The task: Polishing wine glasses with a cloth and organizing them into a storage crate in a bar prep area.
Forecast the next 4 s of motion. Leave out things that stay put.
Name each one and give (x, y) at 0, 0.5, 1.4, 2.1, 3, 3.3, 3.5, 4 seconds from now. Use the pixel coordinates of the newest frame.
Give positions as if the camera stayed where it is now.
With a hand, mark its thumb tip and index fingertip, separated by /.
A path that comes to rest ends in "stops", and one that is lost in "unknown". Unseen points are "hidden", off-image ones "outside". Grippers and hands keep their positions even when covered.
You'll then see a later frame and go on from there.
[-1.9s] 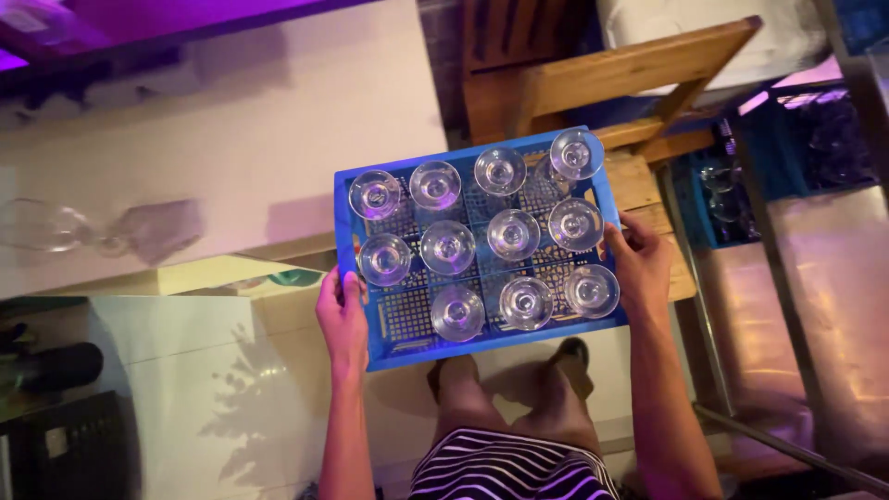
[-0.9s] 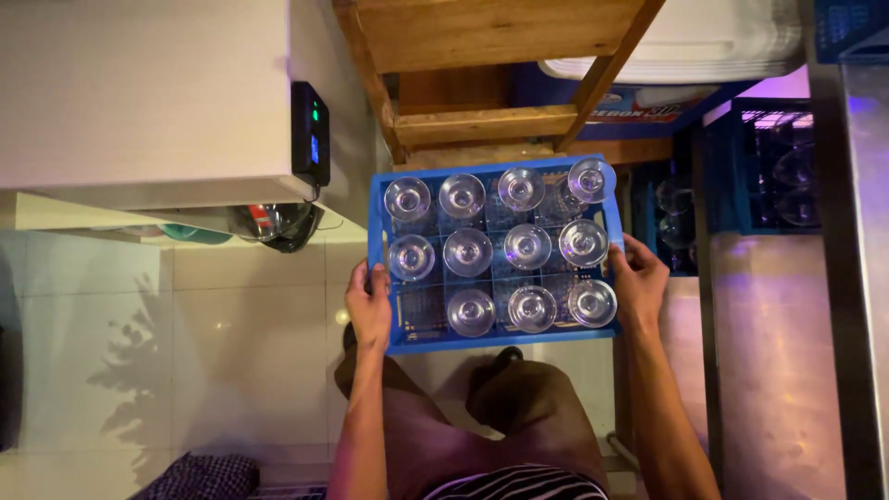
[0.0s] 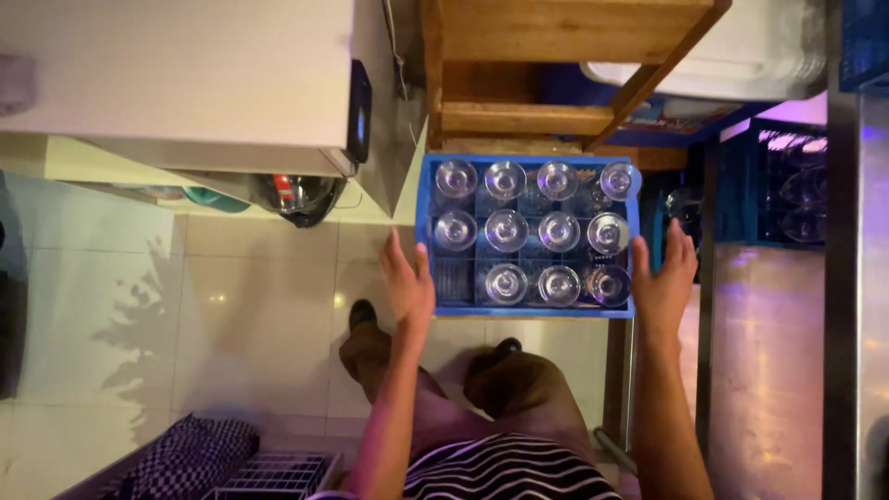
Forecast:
clear stemmed glass: outside outside outside outside outside (129, 205) (138, 208) (166, 202)
pale grey polishing cloth: (14, 83) (14, 83) (14, 83) (14, 83) (14, 83) (14, 83) outside outside
left hand: (421, 245)/(393, 229) (395, 288)/(369, 259) outside outside outside outside (16, 245)/outside (7, 258)/(13, 230)
right hand: (636, 242)/(675, 224) (481, 298)/(513, 251) (97, 432)/(69, 356) outside outside (37, 274)/(19, 227) (81, 276)/(57, 239) outside

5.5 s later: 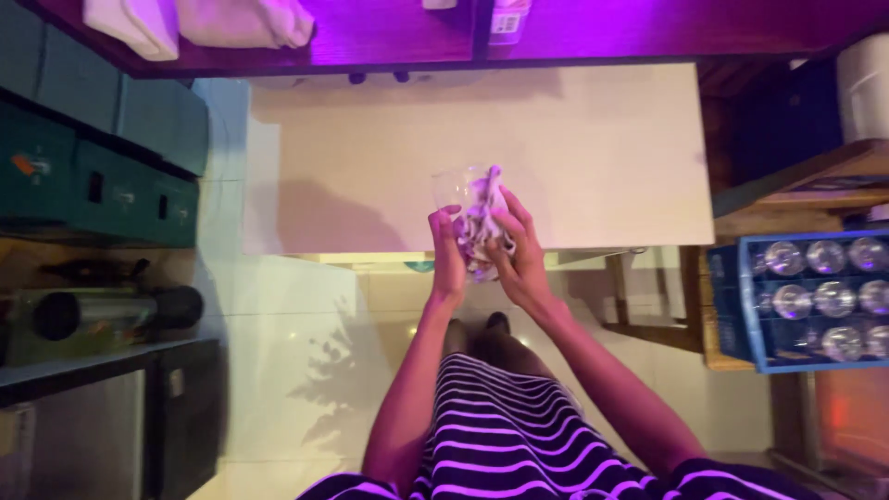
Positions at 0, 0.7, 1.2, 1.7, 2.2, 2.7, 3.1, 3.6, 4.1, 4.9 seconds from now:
clear stemmed glass: (460, 203) (476, 229) (498, 268) (493, 272) (493, 274) (479, 249) (479, 242) (480, 253) (470, 248) (480, 264)
pale grey polishing cloth: (483, 222) (496, 230) (561, 188) (513, 232) (521, 264) (508, 255) (506, 247) (504, 261) (505, 254) (545, 241)
left hand: (436, 216)/(454, 206) (459, 231)/(470, 222) (472, 235)/(499, 235) (492, 247)/(489, 230) (501, 248)/(497, 229) (466, 228)/(509, 199) (492, 227)/(486, 202) (477, 212)/(489, 207) (464, 209)/(465, 213) (451, 200)/(477, 186)
right hand: (489, 241)/(494, 209) (507, 241)/(525, 203) (574, 197)/(594, 163) (533, 233)/(532, 212) (517, 287)/(513, 257) (526, 246)/(520, 228) (511, 266)/(503, 245) (507, 288)/(502, 254) (521, 272)/(512, 263) (546, 222)/(538, 216)

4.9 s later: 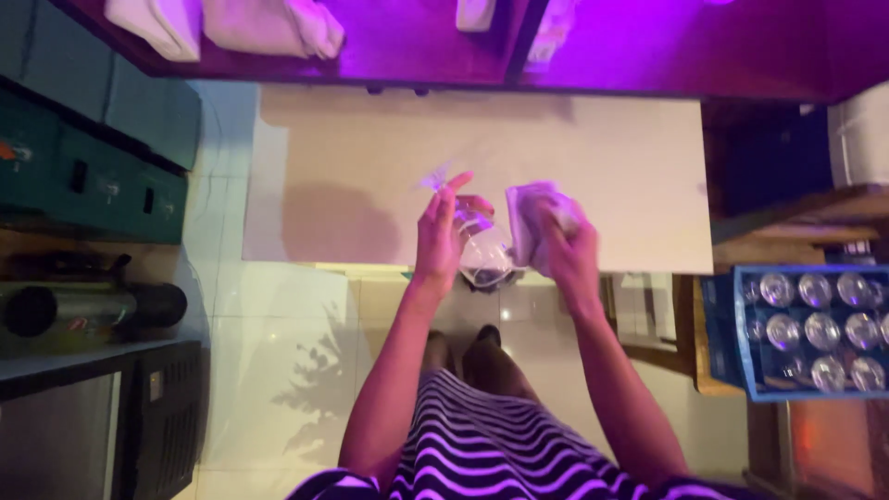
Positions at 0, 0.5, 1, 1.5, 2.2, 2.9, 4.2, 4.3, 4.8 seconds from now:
clear stemmed glass: (472, 236) (493, 236) (477, 234) (504, 250) (509, 233) (497, 214) (479, 250) (463, 251) (313, 279)
pale grey polishing cloth: (539, 222) (517, 255) (571, 227) (530, 202) (622, 186) (568, 220) (517, 190) (525, 191) (458, 247)
left hand: (444, 187)/(471, 174) (457, 193)/(478, 201) (436, 193)/(461, 200) (498, 218)/(495, 214) (524, 253)/(496, 210) (519, 242)/(498, 177) (497, 261)/(484, 223) (489, 261)/(469, 216) (432, 256)/(403, 216)
right hand: (540, 212)/(532, 206) (531, 214)/(497, 212) (561, 232)/(557, 224) (502, 214)/(511, 190) (588, 203)/(588, 179) (559, 200)/(551, 204) (519, 194)/(528, 171) (506, 210)/(517, 174) (424, 251)/(436, 184)

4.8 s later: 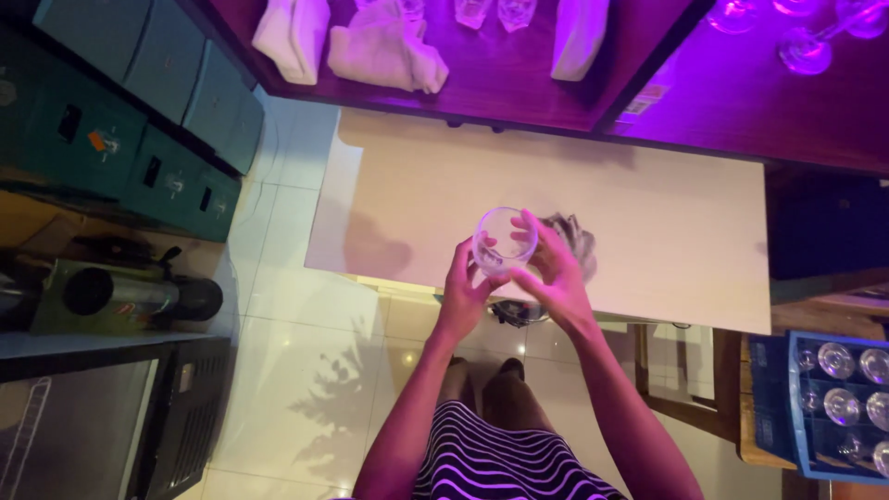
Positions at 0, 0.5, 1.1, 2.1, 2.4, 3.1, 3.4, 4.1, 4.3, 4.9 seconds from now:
clear stemmed glass: (503, 244) (436, 223) (405, 209) (318, 128) stops
clear stemmed glass: (836, 406) (836, 406) (836, 406) (836, 406) (836, 406) (836, 406) (836, 406) (836, 406) (882, 385) outside
left hand: (509, 276)/(486, 235) (411, 252)/(378, 208) (381, 229)/(341, 191) (559, 315)/(553, 300) (644, 327)/(637, 307) (762, 377)/(759, 357) (780, 388)/(779, 370) (761, 374)/(744, 355) (762, 371)/(750, 360) (781, 365)/(779, 373)
right hand: (510, 268)/(529, 211) (400, 255)/(415, 195) (371, 230)/(384, 174) (595, 340)/(617, 309) (673, 358)/(696, 328) (795, 408)/(835, 397) (816, 429)/(845, 422) (782, 403)/(781, 396) (782, 399)/(779, 390) (838, 404)/(822, 409)

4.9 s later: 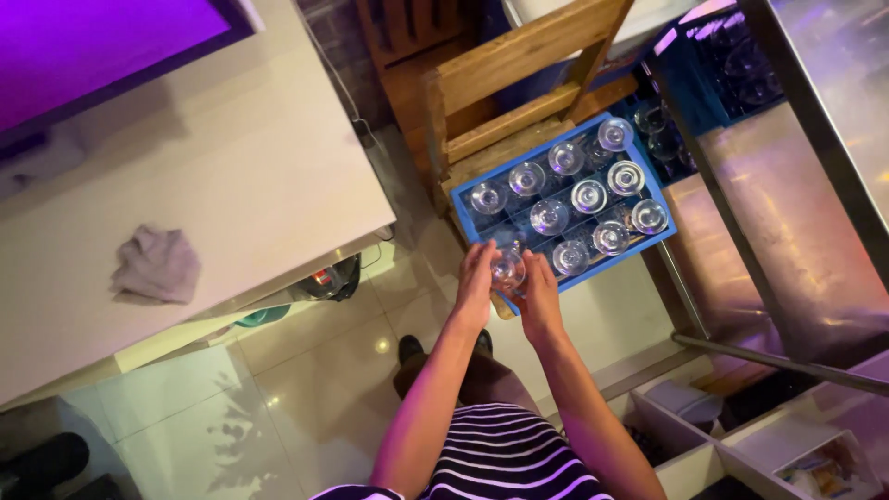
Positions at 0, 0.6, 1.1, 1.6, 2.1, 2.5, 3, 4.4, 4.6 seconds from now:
pale grey polishing cloth: (156, 265) (156, 265) (156, 265) (156, 265) (156, 265) (156, 265) (218, 303) (101, 397) (126, 368)
clear stemmed glass: (507, 268) (422, 267) (175, 391) outside outside outside outside outside outside
left hand: (484, 243)/(494, 246) (441, 295)/(427, 260) (304, 353)/(266, 306) (156, 433)/(84, 388) (91, 440)/outside (32, 461)/outside (15, 460)/(57, 402) (27, 452)/(69, 414) outside/(75, 425)
right hand: (529, 254)/(522, 266) (451, 293)/(458, 278) (273, 351)/(295, 298) (115, 447)/(114, 363) (53, 461)/(59, 379) (45, 441)/(60, 378) (165, 347)/(165, 316) outside/(0, 486) (36, 463)/(65, 387)

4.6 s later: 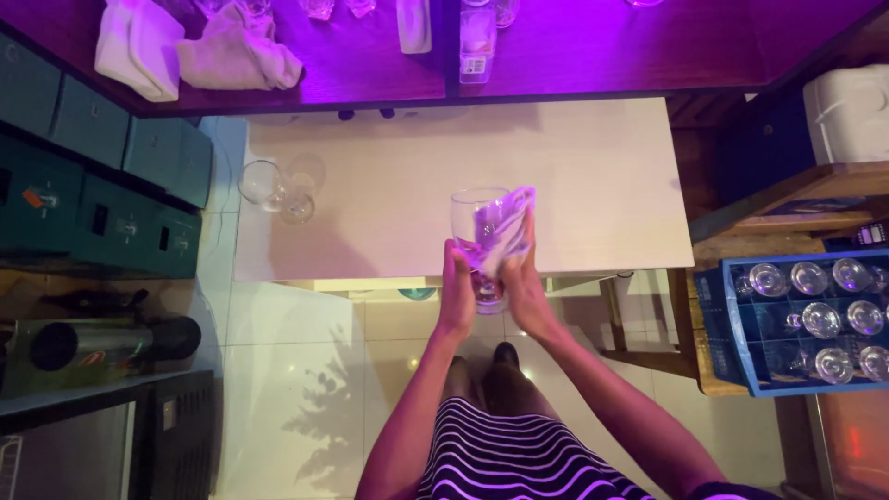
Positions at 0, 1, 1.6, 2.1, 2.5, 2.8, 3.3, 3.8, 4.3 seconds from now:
pale grey polishing cloth: (501, 231) (503, 261) (502, 258) (512, 254) (534, 235) (546, 247) (508, 223) (493, 245) (507, 248)
clear stemmed glass: (482, 236) (494, 236) (485, 236) (478, 233) (464, 223) (477, 222) (497, 245) (489, 260) (484, 251)
left hand: (450, 251)/(472, 251) (495, 251)/(455, 187) (499, 270)/(485, 191) (501, 245)/(467, 195) (448, 214)/(451, 205) (514, 238)/(485, 199) (500, 247)/(484, 223) (497, 255)/(480, 234) (497, 258)/(486, 227)
right hand: (507, 260)/(516, 220) (487, 285)/(487, 249) (486, 280)/(485, 252) (496, 269)/(498, 239) (514, 257)/(530, 234) (561, 254)/(546, 252) (507, 246)/(540, 200) (521, 309)/(502, 262) (489, 286)/(489, 260)

